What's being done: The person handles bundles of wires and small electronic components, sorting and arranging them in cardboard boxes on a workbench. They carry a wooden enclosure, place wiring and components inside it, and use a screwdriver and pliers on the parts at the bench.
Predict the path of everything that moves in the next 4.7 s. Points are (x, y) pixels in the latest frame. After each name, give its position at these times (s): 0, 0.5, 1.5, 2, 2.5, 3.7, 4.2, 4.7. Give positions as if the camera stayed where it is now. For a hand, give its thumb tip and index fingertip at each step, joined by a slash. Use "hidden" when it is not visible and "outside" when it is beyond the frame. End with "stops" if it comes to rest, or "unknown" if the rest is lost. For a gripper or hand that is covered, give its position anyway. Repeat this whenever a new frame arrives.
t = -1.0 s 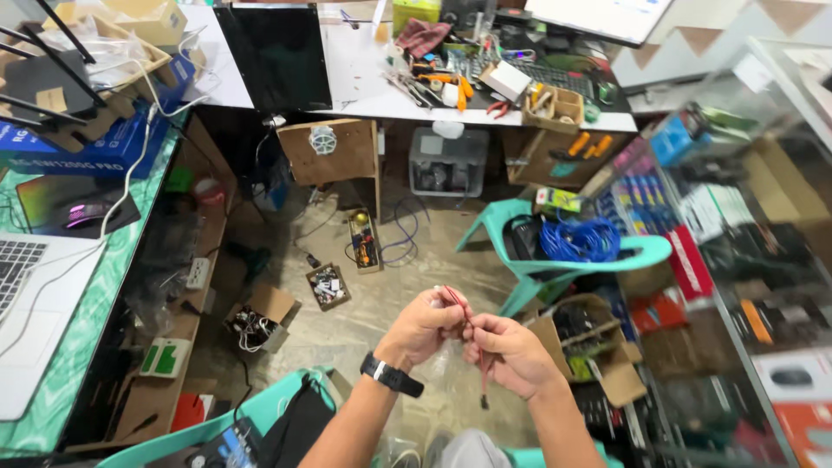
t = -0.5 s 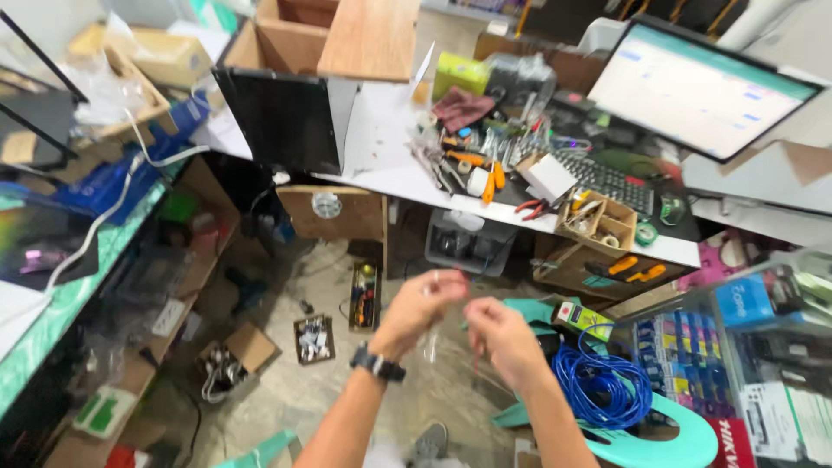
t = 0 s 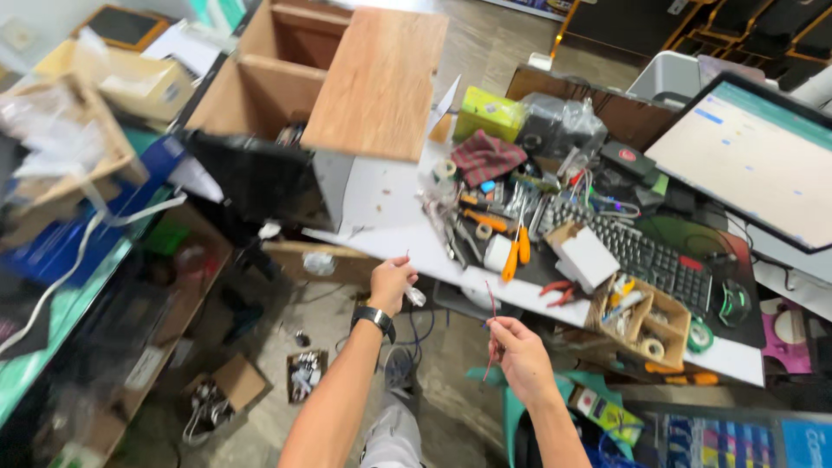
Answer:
thin red wire with connector: (493, 330) (469, 252) (431, 214) (434, 199) (450, 188) (444, 184) (445, 198) (440, 178)
black and grey wire stripper pliers: (458, 237) (458, 237) (451, 239) (478, 242) (482, 215) (474, 213) (474, 217) (491, 203)
left hand: (417, 260)/(415, 246) (417, 201)/(411, 197) (428, 228)/(427, 226) (438, 215)/(434, 214) (464, 197)/(462, 197) (465, 193)/(459, 193) (461, 206)/(459, 216) (454, 191)/(455, 191)
right hand: (496, 324)/(490, 324) (470, 255)/(466, 257) (450, 264)/(462, 244) (470, 250)/(471, 255) (485, 232)/(468, 222) (476, 239)/(471, 232) (475, 241)/(468, 230) (493, 227)/(482, 210)

